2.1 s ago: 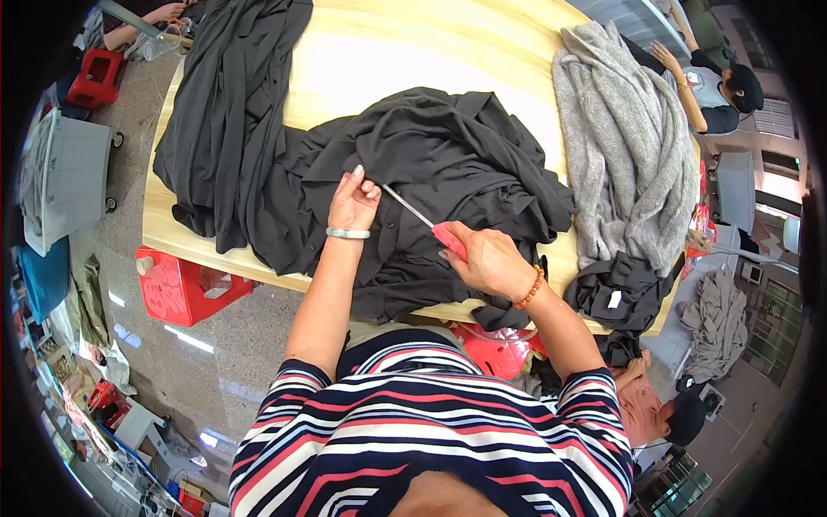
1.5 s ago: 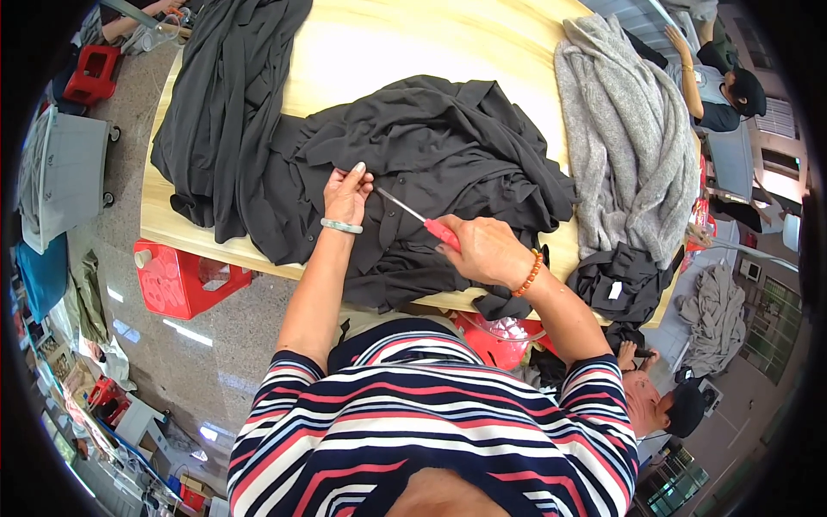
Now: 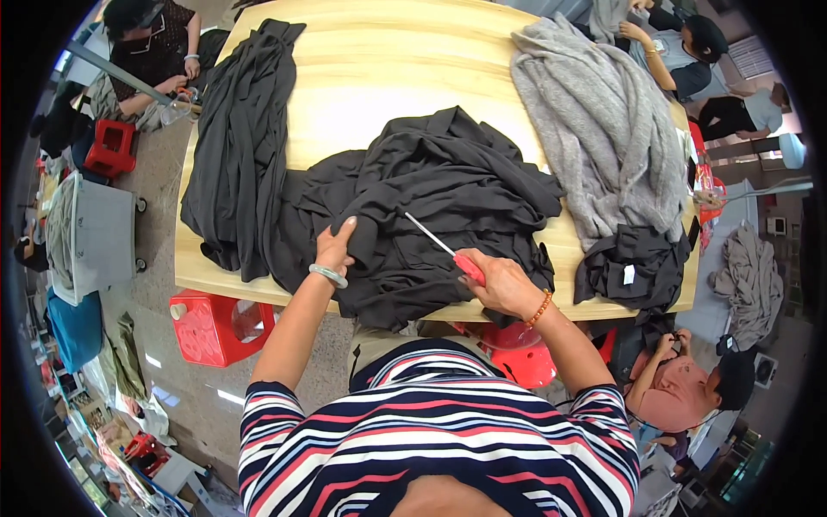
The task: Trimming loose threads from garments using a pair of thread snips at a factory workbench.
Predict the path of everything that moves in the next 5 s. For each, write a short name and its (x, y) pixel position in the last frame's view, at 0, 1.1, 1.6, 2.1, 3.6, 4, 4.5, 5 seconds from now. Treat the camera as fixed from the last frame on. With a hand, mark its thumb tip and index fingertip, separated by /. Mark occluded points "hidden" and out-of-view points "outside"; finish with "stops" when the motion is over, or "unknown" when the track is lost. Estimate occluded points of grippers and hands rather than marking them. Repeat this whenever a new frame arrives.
red-handled thread trimming tool: (454, 255) (480, 231) (458, 211) (426, 235) (401, 310) (411, 267) (386, 261) (412, 265)
black buttoned garment: (439, 181) (97, 236) (171, 152) (234, 180) (234, 180) (234, 180) hidden hidden
black garment with white tag: hidden (391, 224) (391, 224) (391, 224) (408, 229) (407, 227) stops
right hand: (466, 280)/(463, 257) (484, 258)/(487, 234) (459, 236)/(461, 214) (431, 258)/(431, 233) (421, 326)/(416, 304) (426, 287)/(427, 267) (401, 277)/(403, 259) (425, 285)/(421, 261)

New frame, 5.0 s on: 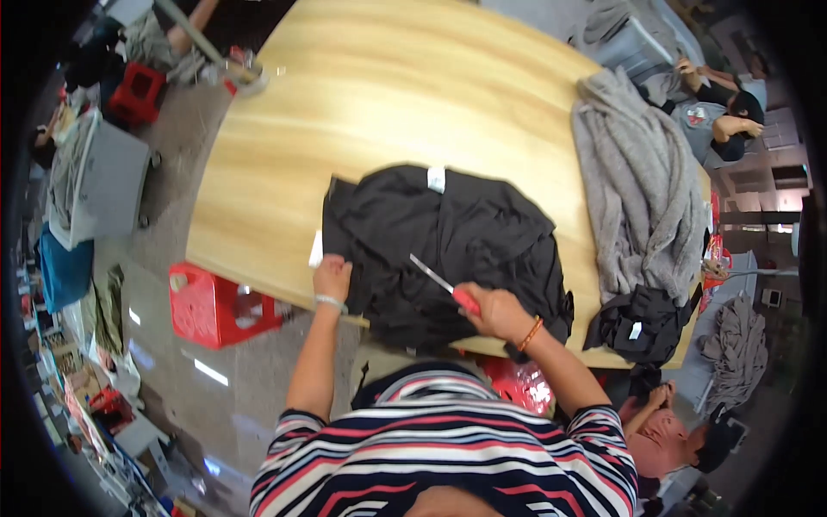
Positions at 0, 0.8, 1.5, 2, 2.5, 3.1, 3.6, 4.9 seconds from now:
red-handled thread trimming tool: (452, 291) (481, 296) (505, 255) (533, 255) (544, 262) (469, 218) (573, 243) (486, 307)
black garment with white tag: (437, 246) (443, 242) (326, 171) (139, 245) (220, 130) (307, 124) stops
black garment with white tag: hidden hidden (462, 271) (462, 271) (462, 271) (456, 274) (477, 238) (469, 234)
left hand: (353, 267)/(337, 257) (352, 201)/(348, 195) (85, 137)/(85, 113) unknown
right hand: (462, 313)/(462, 289) (486, 319)/(489, 298) (502, 279)/(512, 259) (526, 277)/(540, 257) (533, 285)/(547, 264) (465, 252)/(478, 225) (557, 267)/(571, 242) (488, 327)/(494, 312)

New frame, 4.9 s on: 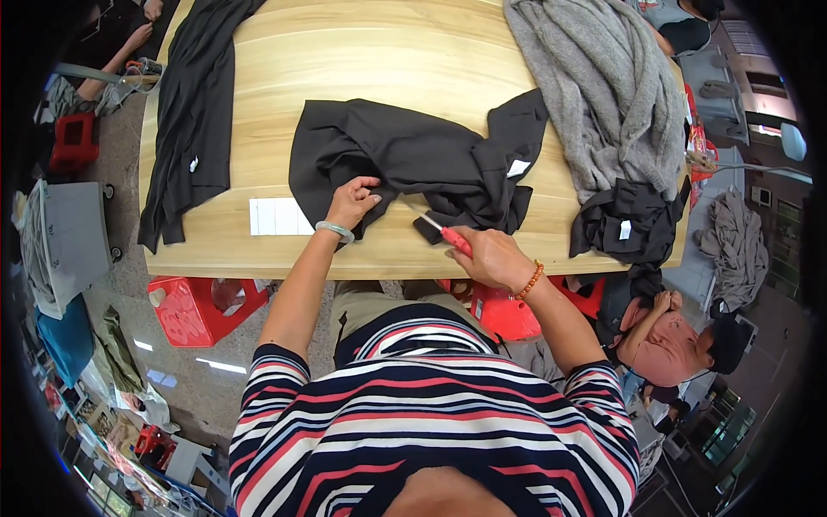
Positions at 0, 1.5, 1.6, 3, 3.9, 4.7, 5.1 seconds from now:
red-handled thread trimming tool: (443, 230) (465, 223) (466, 224) (430, 156) (561, 212) (688, 195) (643, 182)
black garment with white tag: (413, 155) (419, 149) (422, 150) outside outside stops
left hand: (378, 197)/(377, 184) (346, 182)/(358, 115) (342, 143)/(357, 83) (143, 11)/(148, 5) (776, 345)/(749, 327) (690, 191)/(695, 181) (603, 165)/(630, 142)
right hand: (450, 253)/(455, 233) (469, 247)/(472, 224) (470, 249)/(473, 228) (430, 182)/(439, 163) (551, 229)/(561, 216) (675, 195)/(676, 198) (634, 181)/(638, 176)

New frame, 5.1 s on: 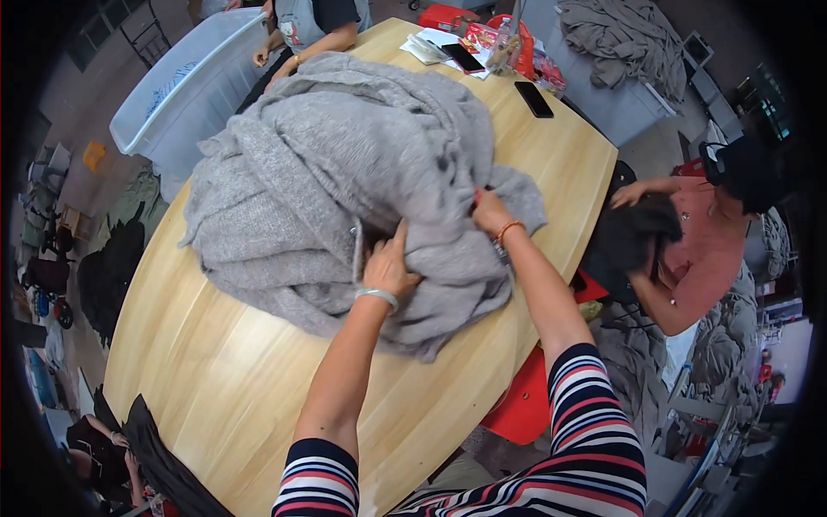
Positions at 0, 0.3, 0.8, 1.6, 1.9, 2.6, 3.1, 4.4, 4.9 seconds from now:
red-handled thread trimming tool: (478, 195) (467, 261) (473, 305) (546, 217) (548, 257) (532, 243) (519, 287) (527, 267) (581, 162)
pile of grey knit cardigans: (351, 194) (375, 209) (387, 235) (356, 224) stops
grey knit cardigan: hidden hidden (489, 206) (500, 198) (500, 203) (499, 212) (497, 213) (514, 200) (509, 193)
left hand: (418, 276)/(404, 220) (379, 320)/(384, 279) (307, 305)/(309, 288) (441, 255)/(435, 249) (471, 270)/(458, 263) (466, 255)/(461, 236) (429, 285)/(429, 270) (479, 296)/(474, 293) (490, 308)/(470, 280)
right hand: (471, 210)/(470, 196) (464, 281)/(472, 260) (488, 318)/(476, 298) (564, 238)/(544, 210) (571, 267)/(552, 246) (552, 255)/(547, 249) (547, 296)/(536, 291) (541, 292)/(527, 250) (581, 179)/(569, 160)

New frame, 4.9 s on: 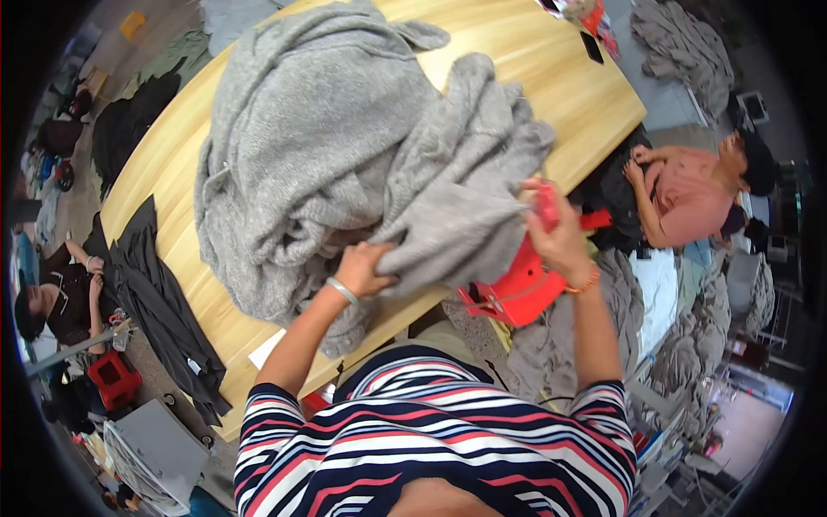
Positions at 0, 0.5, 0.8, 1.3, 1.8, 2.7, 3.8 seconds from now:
red-handled thread trimming tool: (544, 194) (498, 130) (473, 100) (480, 146) (435, 35) (385, 157) (392, 204)
grey knit cardigan: (459, 181) (424, 78) (401, 106) (420, 98) (388, 104) (389, 105) (350, 120)
left hand: (399, 284)/(394, 249) (251, 105)/(271, 91) (359, 158)/(355, 148) (332, 176)/(333, 147) (272, 114)/(267, 109) (269, 128)/(271, 126) (259, 131)/(268, 123)
right hand: (531, 213)/(529, 185) outside (472, 129)/(470, 103) (489, 166)/(472, 133) (444, 63)/(436, 33) (400, 183)/(387, 146) (413, 232)/(399, 193)

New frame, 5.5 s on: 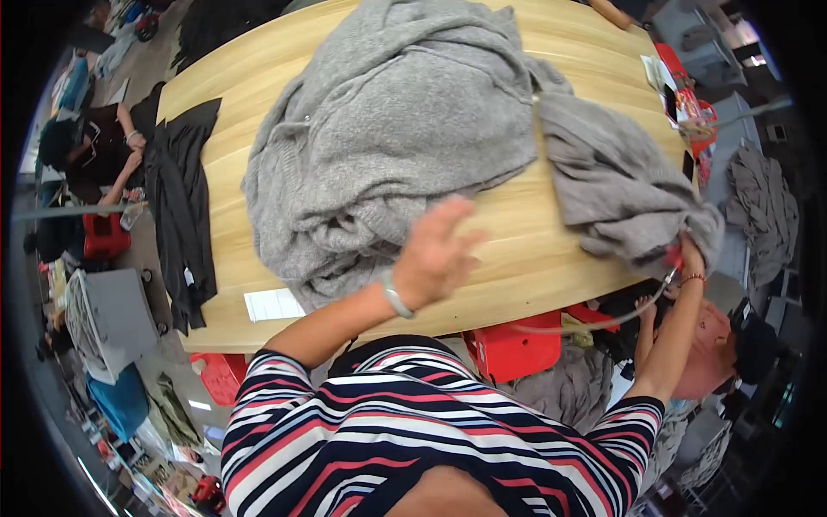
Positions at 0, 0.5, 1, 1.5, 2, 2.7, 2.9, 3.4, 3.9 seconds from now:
red-handled thread trimming tool: (673, 255) (505, 152) (484, 173) (435, 266) (367, 275) (372, 264) (410, 219) (440, 191) (513, 139)
grey knit cardigan: (401, 110) (372, 104) (391, 111) (391, 111) (390, 114) (366, 124) (368, 100) (395, 124) (384, 189)
left hand: (457, 262)/(472, 233) (273, 143)/(270, 129) (398, 218)/(408, 188) (396, 185)/(407, 160) (299, 188)/(293, 173) (310, 192)/(309, 188) (278, 119)/(262, 112) (322, 167)/(328, 152) (278, 228)/(305, 216)
right hand: (666, 217)/(667, 220) (505, 190)/(502, 154) (485, 209)/(483, 170) (449, 295)/(450, 264) (388, 303)/(378, 265) (392, 290)/(384, 255) (421, 250)/(420, 212) (436, 221)/(446, 187) (509, 165)/(511, 139)

